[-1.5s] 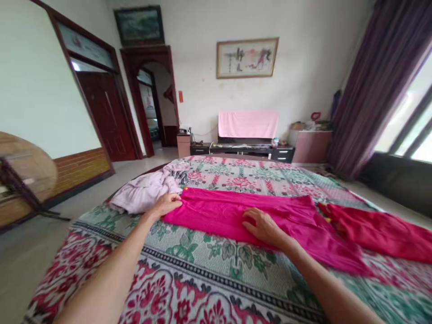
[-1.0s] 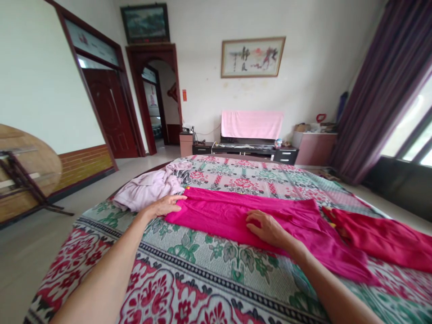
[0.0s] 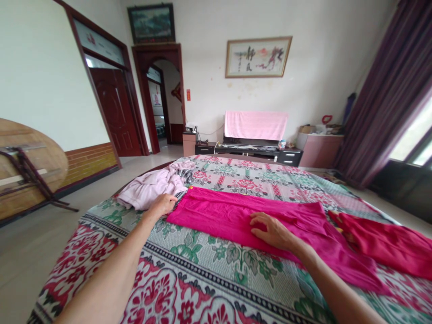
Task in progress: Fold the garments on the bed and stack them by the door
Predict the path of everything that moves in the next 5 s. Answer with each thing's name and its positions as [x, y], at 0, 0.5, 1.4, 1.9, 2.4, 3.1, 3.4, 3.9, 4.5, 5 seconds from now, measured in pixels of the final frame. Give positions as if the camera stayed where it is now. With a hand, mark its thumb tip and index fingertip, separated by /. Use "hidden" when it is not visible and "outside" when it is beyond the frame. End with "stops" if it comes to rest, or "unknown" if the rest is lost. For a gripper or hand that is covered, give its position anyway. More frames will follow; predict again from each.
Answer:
magenta shirt with yellow trim: [275, 224] [276, 224] [267, 222] [259, 221] [269, 223] [284, 228] [284, 227] [286, 229] [289, 229] [284, 228]
left hand: [175, 202]/[178, 202] [177, 201]/[183, 200] [182, 209]/[177, 211] [184, 208]/[179, 209] [186, 205]/[188, 204] [228, 224]/[230, 225] [229, 225]/[232, 228] [238, 223]/[240, 228] [230, 209]/[230, 212] [218, 223]/[209, 226]
right hand: [254, 230]/[250, 228] [255, 229]/[251, 228] [204, 195]/[198, 195] [181, 197]/[189, 194] [199, 186]/[200, 191] [235, 201]/[236, 194] [237, 202]/[233, 194] [244, 203]/[239, 194] [253, 204]/[248, 196] [218, 200]/[225, 199]

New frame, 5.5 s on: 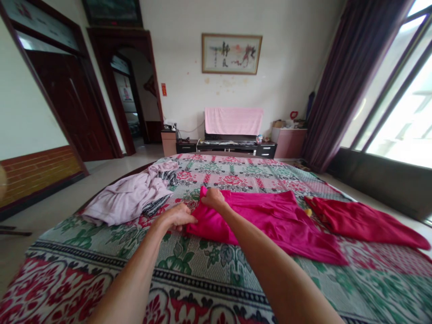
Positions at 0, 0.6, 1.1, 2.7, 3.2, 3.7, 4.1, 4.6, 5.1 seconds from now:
magenta shirt with yellow trim: [263, 221] [250, 217] [252, 224] [255, 224] [251, 223] [248, 221] [248, 222] [251, 224] [253, 222]
left hand: [195, 222]/[188, 225] [194, 201]/[192, 202] [240, 213]/[238, 214] [240, 231]/[243, 231] [223, 218]/[214, 222] [223, 219]/[215, 221] [223, 220]/[215, 220] [223, 221]/[215, 222] [222, 214]/[212, 223]

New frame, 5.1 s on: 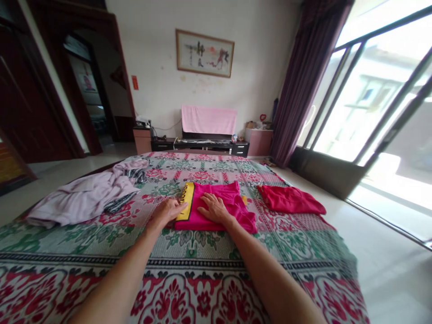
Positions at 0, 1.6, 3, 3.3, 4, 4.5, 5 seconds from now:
magenta shirt with yellow trim: [214, 209] [215, 209] [195, 211] [204, 210] [223, 210] [224, 212] [222, 213]
left hand: [187, 204]/[178, 214] [183, 208]/[180, 208] [168, 217]/[165, 220] [175, 200]/[175, 203] [232, 216]/[231, 217] [231, 209]/[228, 214] [226, 221]/[219, 206]
right hand: [198, 209]/[199, 199] [239, 198]/[239, 192] [172, 190]/[177, 187] [184, 178]/[186, 179] unknown

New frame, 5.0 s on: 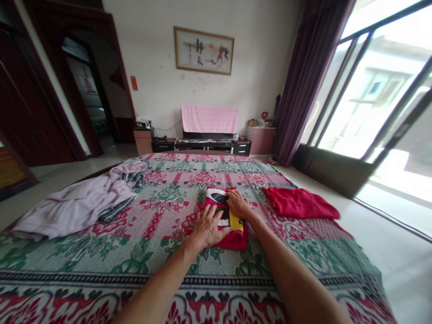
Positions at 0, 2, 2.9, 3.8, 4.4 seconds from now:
magenta shirt with yellow trim: [225, 220] hidden [206, 212] stops

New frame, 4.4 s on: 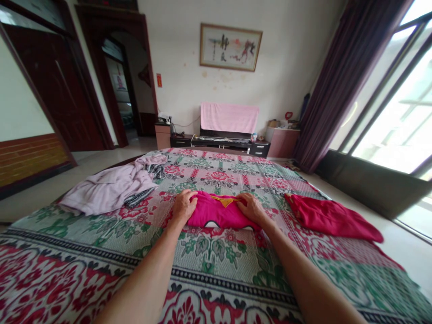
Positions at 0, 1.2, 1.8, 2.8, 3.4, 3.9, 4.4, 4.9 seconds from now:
left hand: [194, 198]/[197, 194] [169, 182]/[168, 189] [188, 190]/[186, 195] [215, 211]/[221, 204] [214, 210]/[218, 210] [215, 210]/[221, 208] [219, 209]/[220, 210] [215, 208]/[219, 208]
right hand: [238, 202]/[235, 200] [257, 198]/[254, 195] [259, 197]/[256, 200] [236, 211]/[231, 209] [236, 210]/[229, 193] [235, 212]/[228, 205] unknown

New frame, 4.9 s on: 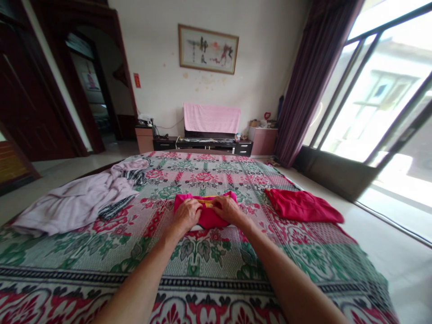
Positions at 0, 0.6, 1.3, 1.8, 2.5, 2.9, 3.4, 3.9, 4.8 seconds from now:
magenta shirt with yellow trim: [209, 212] [207, 213] [205, 212] [217, 207] [313, 199] [321, 205] [271, 203] stops
pale pink garment: [79, 202] [79, 202] [79, 202] [79, 202] [79, 202] [79, 202] [79, 202] [79, 202] [122, 195]
left hand: [200, 210]/[204, 209] [180, 206]/[171, 216] [184, 205]/[179, 209] [193, 202]/[193, 197] [273, 190]/[271, 182] [276, 203]/[269, 195] [199, 207]/[201, 210] [100, 209]/[102, 203] [156, 209]/[157, 214]
right hand: [215, 208]/[213, 207] [235, 210]/[244, 216] [229, 202]/[233, 206] [238, 199]/[238, 197] [318, 191]/[316, 185] [328, 194]/[324, 187] [231, 209]/[224, 210] [149, 217]/[142, 220] [153, 200]/[151, 202]

